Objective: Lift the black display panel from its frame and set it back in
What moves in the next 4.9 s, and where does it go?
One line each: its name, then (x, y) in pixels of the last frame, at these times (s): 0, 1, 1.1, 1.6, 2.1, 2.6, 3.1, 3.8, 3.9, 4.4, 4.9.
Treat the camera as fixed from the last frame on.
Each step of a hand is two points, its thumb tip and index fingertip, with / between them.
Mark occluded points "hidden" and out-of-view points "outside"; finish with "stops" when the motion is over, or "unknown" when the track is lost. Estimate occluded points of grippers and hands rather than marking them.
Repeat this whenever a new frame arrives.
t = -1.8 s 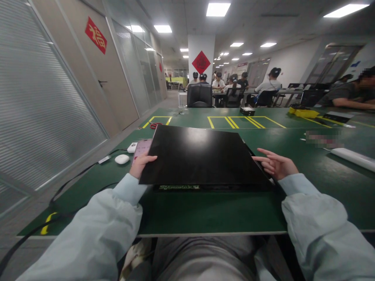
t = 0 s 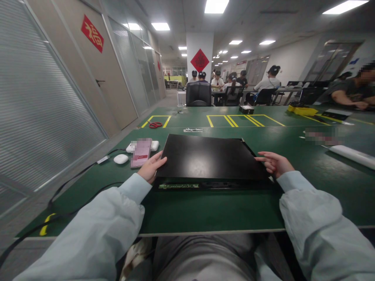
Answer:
left hand: (170, 159)/(170, 151) (169, 160)/(170, 153) (169, 161)/(170, 154) (170, 164)/(169, 155) (171, 166)/(168, 156) (172, 163)/(167, 156) (172, 164)/(166, 156) (171, 167)/(167, 162) (171, 168)/(167, 163) (171, 169)/(168, 163) (170, 167)/(170, 159)
right hand: (263, 156)/(260, 154) (256, 160)/(257, 157) (255, 159)/(256, 157) (259, 159)/(258, 155) (254, 164)/(254, 160) stops

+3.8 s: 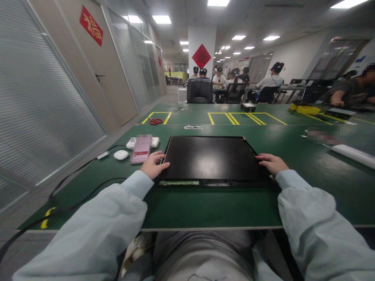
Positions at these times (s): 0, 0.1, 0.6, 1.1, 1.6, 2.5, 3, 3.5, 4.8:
left hand: (171, 163)/(167, 159) (171, 164)/(168, 160) (171, 165)/(168, 160) (170, 164)/(170, 156) (175, 174)/(178, 165) (173, 179)/(176, 172) (172, 179)/(176, 172) (171, 178)/(175, 168) (170, 178)/(175, 167)

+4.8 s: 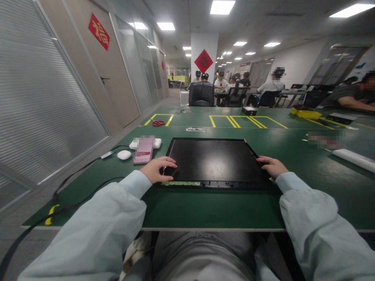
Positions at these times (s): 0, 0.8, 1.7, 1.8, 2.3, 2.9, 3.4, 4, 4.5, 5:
left hand: (172, 179)/(177, 169) (173, 172)/(174, 166) (173, 171)/(173, 162) (173, 171)/(173, 162) (172, 171)/(174, 162) (173, 172)/(174, 163) (172, 171)/(174, 162) (172, 171)/(174, 162) (168, 167)/(171, 158) (167, 159)/(167, 145)

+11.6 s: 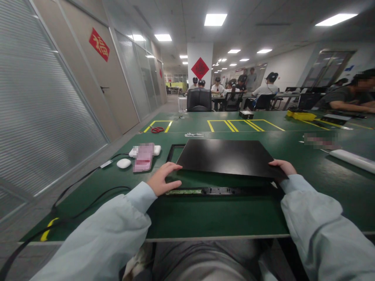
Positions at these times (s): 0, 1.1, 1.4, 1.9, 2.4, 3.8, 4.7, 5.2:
black display panel: (227, 157) (222, 156) (215, 158) (205, 158) (209, 160) (212, 163) stops
left hand: (180, 181)/(182, 168) (163, 158)/(164, 158) (162, 158)/(166, 158) (158, 158)/(161, 152) (171, 164)/(171, 158) (171, 161)/(174, 159) (174, 162)/(176, 163) (173, 162)/(174, 160)
right hand: (267, 164)/(269, 161) (267, 161)/(262, 153) (265, 162)/(261, 155) (268, 159)/(261, 153) (266, 159)/(262, 155) (257, 163)/(259, 165) stops

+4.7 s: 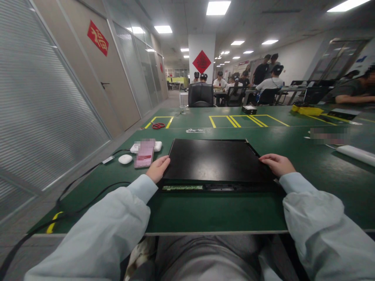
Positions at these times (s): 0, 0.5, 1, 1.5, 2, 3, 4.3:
left hand: (175, 158)/(176, 159) (174, 159)/(175, 156) (177, 162)/(176, 155) (176, 162)/(174, 156) (176, 165)/(175, 158) (175, 169)/(173, 162) (175, 168)/(173, 159)

